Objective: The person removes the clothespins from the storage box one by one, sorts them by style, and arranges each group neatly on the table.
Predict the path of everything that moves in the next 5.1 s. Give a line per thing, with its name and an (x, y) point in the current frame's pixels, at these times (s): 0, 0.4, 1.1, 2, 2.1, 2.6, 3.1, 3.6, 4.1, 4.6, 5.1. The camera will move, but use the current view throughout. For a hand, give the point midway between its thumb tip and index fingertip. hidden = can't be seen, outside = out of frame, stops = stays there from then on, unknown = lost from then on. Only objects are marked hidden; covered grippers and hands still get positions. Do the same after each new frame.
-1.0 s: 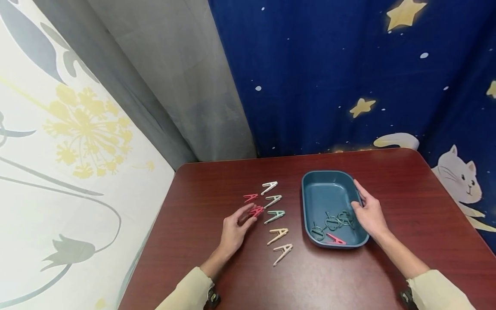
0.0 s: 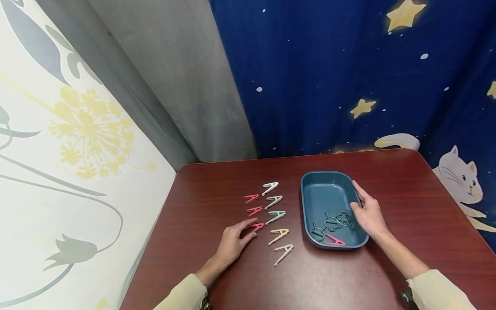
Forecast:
red clothespin: (336, 241) (336, 241) (336, 241) (336, 241) (336, 241) (336, 241) (337, 240) (337, 239) (303, 207) (268, 223) (259, 241)
left hand: (253, 228) (253, 228) (290, 183) (342, 215) (343, 221) (341, 235) (337, 244) (344, 238) (307, 200) (270, 222) (261, 239)

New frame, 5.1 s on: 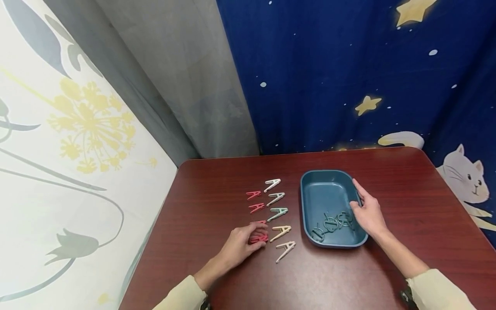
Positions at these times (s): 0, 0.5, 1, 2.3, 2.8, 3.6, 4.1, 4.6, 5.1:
dark green ring clip: (344, 220) (344, 220) (344, 220) (345, 219) (346, 217) (345, 207) (329, 184) (283, 166) (245, 180)
left hand: (263, 236) (262, 231) (290, 183) (345, 217) (346, 218) (349, 206) (328, 182) (278, 163) (239, 177)

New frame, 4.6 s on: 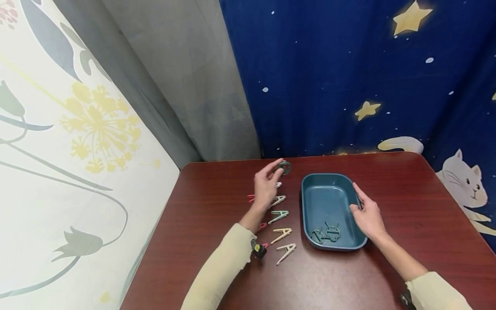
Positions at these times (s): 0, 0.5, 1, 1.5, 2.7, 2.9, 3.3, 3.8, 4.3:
dark green ring clip: (284, 168) (246, 182) (238, 199) (241, 204) stops
dark green ring clip: (332, 232) (332, 232) (332, 232) (332, 232) (332, 232) (332, 232) (332, 232) (333, 230) (337, 220)
left hand: (279, 165) (240, 179) (231, 195) (232, 200) (318, 187) (333, 204) (340, 216) (339, 229) (340, 228)

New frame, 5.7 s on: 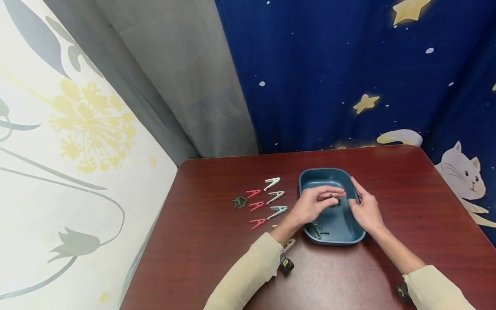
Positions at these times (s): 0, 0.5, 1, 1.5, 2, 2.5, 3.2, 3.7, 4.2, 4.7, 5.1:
dark green ring clip: (335, 200) (290, 189) (245, 202) (241, 215) stops
left hand: (338, 196) (287, 183) (244, 193) (235, 209) (235, 213) (237, 207) (314, 186) (331, 208) (325, 226) (321, 234) (325, 235)

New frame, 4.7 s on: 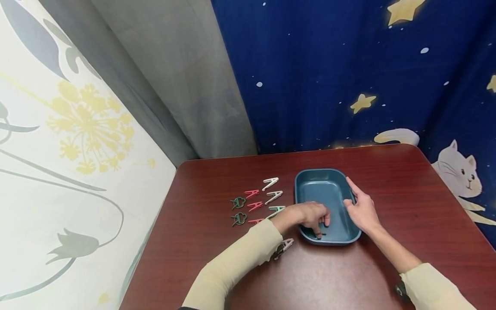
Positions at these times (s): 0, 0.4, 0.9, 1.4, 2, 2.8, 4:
dark green ring clip: (318, 233) (321, 230) (322, 230) (335, 214) (329, 202) (287, 190) (240, 236)
left hand: (320, 233) (324, 234) (332, 227) (331, 216) (330, 202) (286, 189) (237, 233)

